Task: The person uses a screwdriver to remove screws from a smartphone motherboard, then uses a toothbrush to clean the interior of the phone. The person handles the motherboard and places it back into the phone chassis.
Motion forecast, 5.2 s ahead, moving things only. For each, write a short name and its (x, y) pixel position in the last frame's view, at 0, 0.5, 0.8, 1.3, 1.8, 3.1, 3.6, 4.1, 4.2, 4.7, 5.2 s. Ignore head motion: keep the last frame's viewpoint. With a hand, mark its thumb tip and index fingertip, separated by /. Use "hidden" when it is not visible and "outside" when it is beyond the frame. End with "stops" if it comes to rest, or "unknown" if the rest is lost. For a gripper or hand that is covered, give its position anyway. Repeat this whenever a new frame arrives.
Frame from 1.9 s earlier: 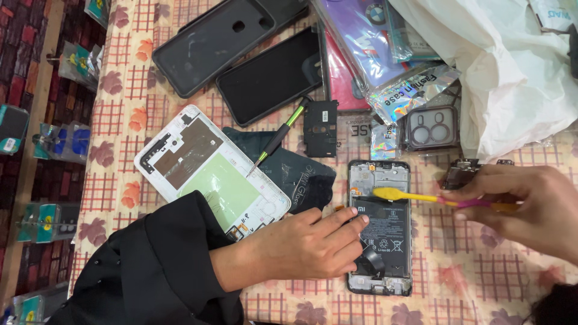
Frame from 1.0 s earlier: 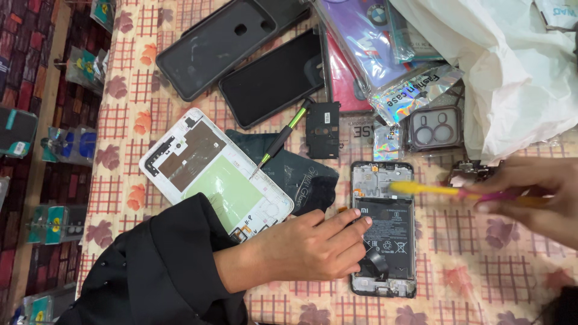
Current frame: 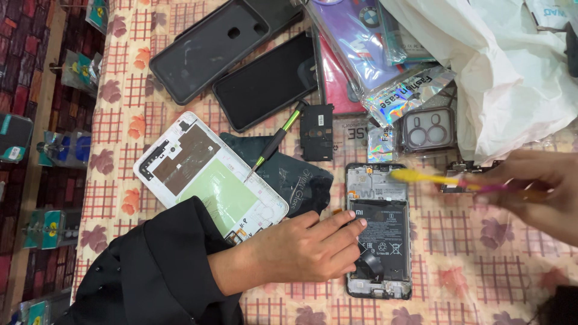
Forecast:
yellow and pink toothbrush: (461, 182) (452, 185) (452, 185) (436, 180) (431, 180) (428, 181) (425, 179) (425, 193) (439, 192) (437, 189) (429, 191)
left hand: (352, 266)/(339, 244) (352, 267)/(339, 243) (352, 268)/(340, 244) (354, 306)/(361, 239) (354, 300)/(359, 240) (362, 303)/(346, 247) (364, 302)/(346, 247) (363, 303)/(346, 248) (364, 304)/(346, 248) (362, 301)/(348, 246) (360, 301)/(348, 244)
right hand: (473, 199)/(464, 181) (474, 198)/(462, 182) (477, 199)/(467, 182) (456, 194)/(445, 179) (448, 194)/(440, 181) (449, 193)/(434, 185) (447, 190)/(440, 183) (448, 201)/(435, 188) (455, 201)/(433, 187) (458, 200)/(438, 184) (460, 202)/(445, 186)

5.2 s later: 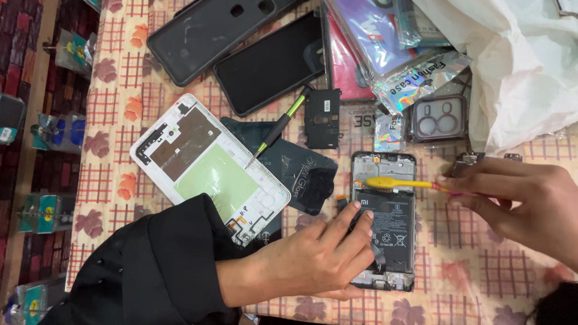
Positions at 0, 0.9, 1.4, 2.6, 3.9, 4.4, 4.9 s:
yellow and pink toothbrush: (436, 185) (469, 182) (448, 192) (480, 186) (480, 250) (469, 260) (456, 262)
left hand: (363, 296)/(352, 239) (364, 298)/(353, 240) (362, 295)/(352, 237) (365, 296)/(352, 238) (351, 285)/(357, 236) (352, 286)/(357, 235) (349, 289)/(358, 236)
right hand: (469, 197)/(454, 180) (469, 198)/(454, 184) (476, 191)/(465, 182) (498, 199)/(490, 189) (489, 263)/(476, 255) (488, 270)/(469, 264) (486, 270)/(465, 260)

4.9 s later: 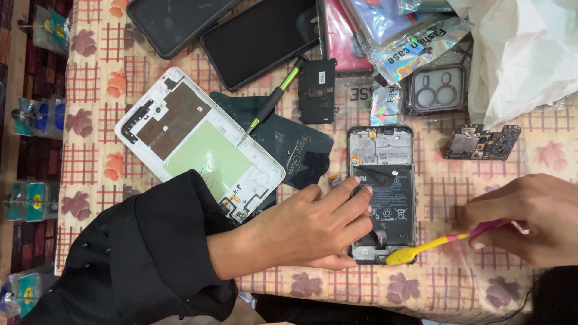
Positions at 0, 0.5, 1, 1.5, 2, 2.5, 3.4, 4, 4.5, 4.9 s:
yellow and pink toothbrush: (454, 237) (515, 130) (515, 128) (482, 164) (528, 170) (526, 160) stops
phone motherboard: (483, 143) (483, 143) (483, 143) (483, 143) (483, 143) (495, 149) (377, 140) stops
left hand: (347, 268)/(356, 214) (367, 239)/(353, 192) (330, 144)/(323, 73) (289, 112)/(280, 82) (294, 120)/(285, 92) (298, 120)/(288, 93) (312, 144)/(305, 123) (338, 192)/(347, 177) (335, 193)/(357, 174) (341, 194)/(357, 174)
right hand: (484, 244)/(463, 235) (519, 140)/(522, 130) (503, 139)/(522, 124) (484, 173)/(490, 147) (515, 162)/(516, 126) (522, 152)/(517, 133) (414, 137)/(402, 128) (400, 179)/(389, 169) (402, 185)/(393, 171) (410, 176)/(399, 160)

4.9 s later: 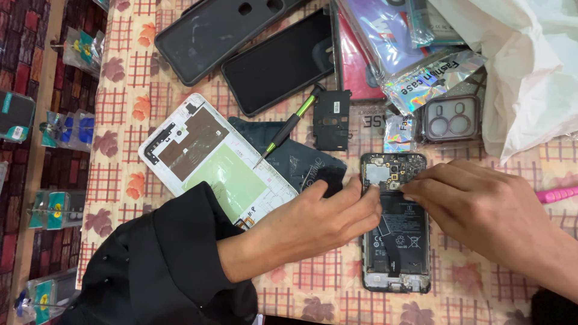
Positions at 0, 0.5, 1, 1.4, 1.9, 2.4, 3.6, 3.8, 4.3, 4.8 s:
left hand: (354, 219)/(371, 200) (357, 213)/(397, 191) (358, 210)/(395, 188) (358, 209)/(394, 189) (348, 211)/(396, 178) (360, 207)/(394, 187) (353, 203)/(367, 186) (349, 201)/(362, 185) (347, 204)/(356, 183) (356, 208)/(357, 194)
right hand: (422, 203)/(412, 188) (437, 205)/(424, 191) (441, 213)/(419, 195) (438, 209)/(416, 191) (419, 199)/(402, 190) (421, 207)/(403, 195) (412, 241)/(381, 205) (413, 236)/(388, 196) (381, 234)/(383, 195) (385, 233)/(376, 217)

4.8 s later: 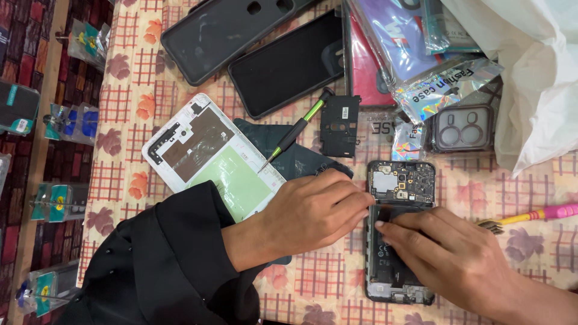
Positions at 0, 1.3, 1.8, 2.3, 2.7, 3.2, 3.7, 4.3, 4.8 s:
black plastic motherboard cover: (340, 126) (340, 126) (340, 126) (340, 126) (340, 126) (340, 126) (341, 135) (394, 217) (402, 181)
left hand: (363, 214)/(366, 200) (350, 209)/(381, 196) (358, 205)/(377, 188) (356, 209)/(377, 184) (356, 211)/(374, 193) (348, 208)/(371, 186) (340, 165)/(353, 95) (358, 263)/(396, 198) (324, 155)/(343, 138)
right hand: (392, 240)/(384, 224) (412, 315)/(371, 305) (401, 305)/(373, 296) (386, 249)/(385, 222) (385, 250)/(381, 222) (385, 251)/(381, 223) (387, 252)/(381, 227) (447, 224)/(422, 213) (444, 212)/(431, 200)

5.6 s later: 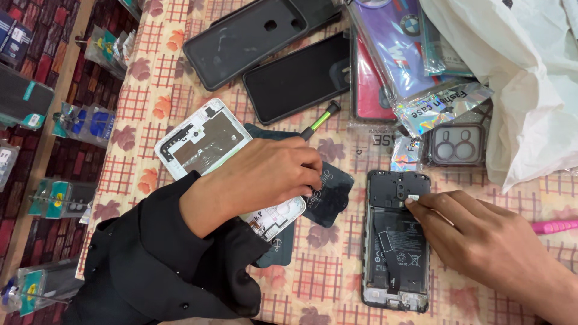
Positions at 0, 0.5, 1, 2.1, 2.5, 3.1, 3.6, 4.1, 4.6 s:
left hand: (309, 195)/(309, 189) (371, 200)/(371, 193) (406, 192)/(408, 189) (397, 190)/(409, 189) stops
right hand: (434, 228)/(417, 205) (434, 230)/(412, 203) (407, 271)/(408, 251) (411, 273)/(401, 251) stops

